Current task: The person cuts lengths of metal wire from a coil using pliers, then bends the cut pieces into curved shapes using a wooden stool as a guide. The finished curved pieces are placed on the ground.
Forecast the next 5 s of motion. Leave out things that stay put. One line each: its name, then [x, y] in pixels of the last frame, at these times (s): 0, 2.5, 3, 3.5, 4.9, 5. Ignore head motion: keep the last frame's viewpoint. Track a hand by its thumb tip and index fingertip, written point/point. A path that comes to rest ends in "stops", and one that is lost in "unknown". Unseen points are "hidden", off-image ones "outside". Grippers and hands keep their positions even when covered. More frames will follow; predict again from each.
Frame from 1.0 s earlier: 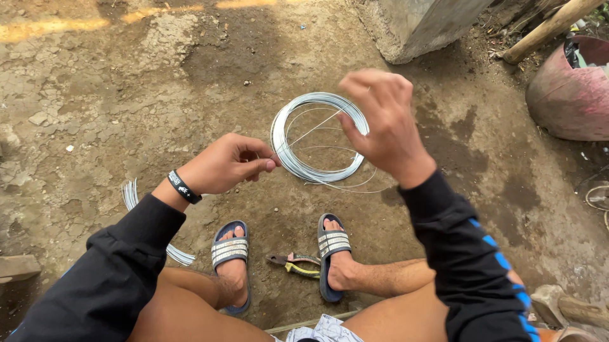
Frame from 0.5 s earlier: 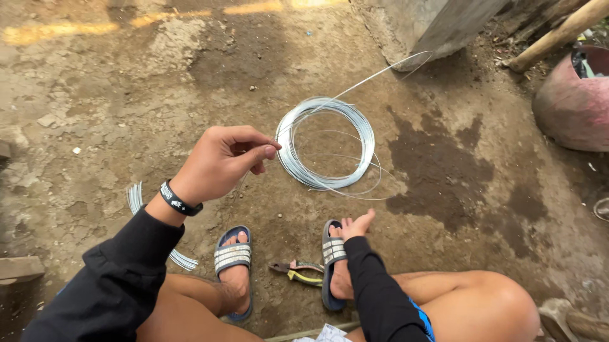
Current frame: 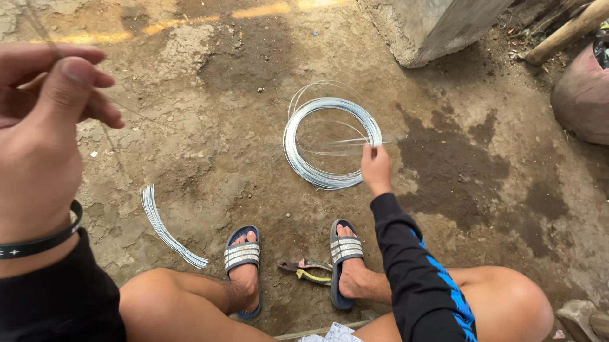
coil of silver wire: [333, 143] [345, 139] [349, 135] [353, 141] [345, 146] [345, 149]
short cut piece of wire: [90, 87] hidden [186, 165] hidden [237, 116] [253, 135]
right hand: [366, 146]/[367, 152] [371, 197]/[368, 196] [387, 197]/[381, 195] [386, 179]/[386, 175] [401, 214]/[399, 214] [381, 217]/[379, 217]

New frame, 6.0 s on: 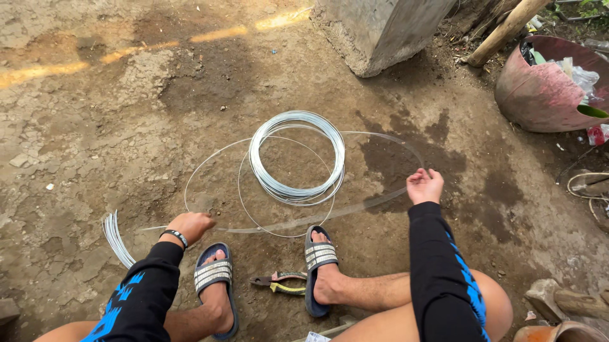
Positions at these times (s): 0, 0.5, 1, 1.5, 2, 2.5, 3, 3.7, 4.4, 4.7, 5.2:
coil of silver wire: [297, 158] [296, 155] [296, 154] [296, 158] [278, 165] [274, 170] [271, 166] stops
short cut piece of wire: [176, 226] [255, 203] [348, 202] [306, 224] [217, 145] [216, 131] [232, 138] [220, 129] [208, 123] [234, 113] [265, 169]
left hand: [206, 225]/[209, 226] [252, 195]/[248, 192] [343, 218]/[343, 218] [299, 230]/[295, 223] [223, 152]/[236, 159] [229, 140]/[238, 142] [226, 133]/[234, 136] [183, 114]/[190, 111] [145, 98]/[150, 93] [220, 108]/[219, 100] [271, 174]/[269, 164]
right hand: [432, 167]/[424, 168] [428, 137]/[425, 135] [416, 123]/[411, 123] [457, 107]/[452, 106] [326, 127]/[317, 124] [267, 139]/[262, 138] [258, 153]/[255, 151] [279, 161]/[277, 160] [293, 162]/[289, 161] [296, 153]/[292, 138] [303, 179]/[306, 184]

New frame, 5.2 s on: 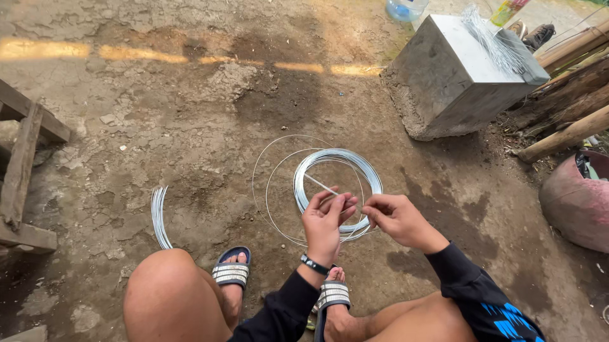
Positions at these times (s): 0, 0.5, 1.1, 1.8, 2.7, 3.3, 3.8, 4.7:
short cut piece of wire: [333, 193] [331, 202] [331, 205] [330, 206] [331, 206] [331, 204] [326, 204] [325, 206]
left hand: [337, 199]/[336, 190] [307, 192]/[310, 187] [314, 197]/[307, 183] [314, 199]/[304, 186] [309, 198]/[305, 191] [306, 198]/[301, 194] [294, 196]/[286, 190] [277, 195]/[272, 192]
right hand: [365, 213]/[365, 217] [372, 224]/[368, 228] [367, 229]/[357, 222] [364, 223]/[357, 223] [362, 223]/[365, 227] [363, 220]/[363, 221] [368, 220]/[365, 219] [376, 220]/[378, 220]

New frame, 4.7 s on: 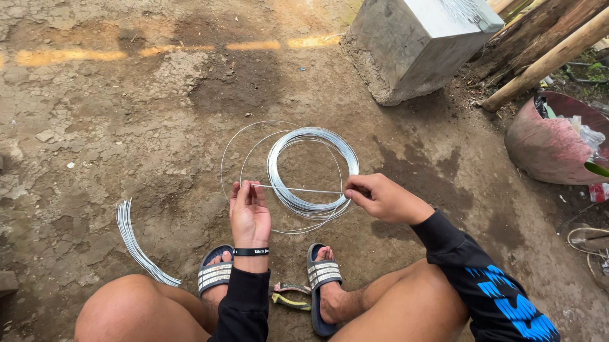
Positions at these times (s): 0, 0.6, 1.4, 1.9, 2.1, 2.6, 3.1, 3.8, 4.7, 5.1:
coil of silver wire: [312, 172] [313, 171] [323, 170] [327, 169] [324, 170] [324, 169] [323, 170] [321, 171] [315, 168] [319, 165]
short cut piece of wire: [295, 189] [296, 188] [339, 186] [318, 187] [313, 187] [315, 194] [314, 196] [313, 196] hidden hidden
left hand: [244, 185]/[238, 183] [238, 183]/[236, 183] [339, 190]/[334, 192] [305, 187]/[296, 192] [291, 188]/[285, 194] [303, 195]/[299, 195] [310, 199]/[307, 207] [313, 199]/[310, 207] [307, 204]/[304, 211] [306, 204]/[303, 211]
right hand: [347, 196]/[349, 195] [347, 193]/[349, 194] [346, 195]/[346, 192] [342, 189]/[343, 194] [341, 188]/[341, 196] [329, 195]/[332, 200] [319, 199]/[324, 204] [319, 202]/[321, 206] [298, 311]/[294, 281] [293, 300]/[293, 284]

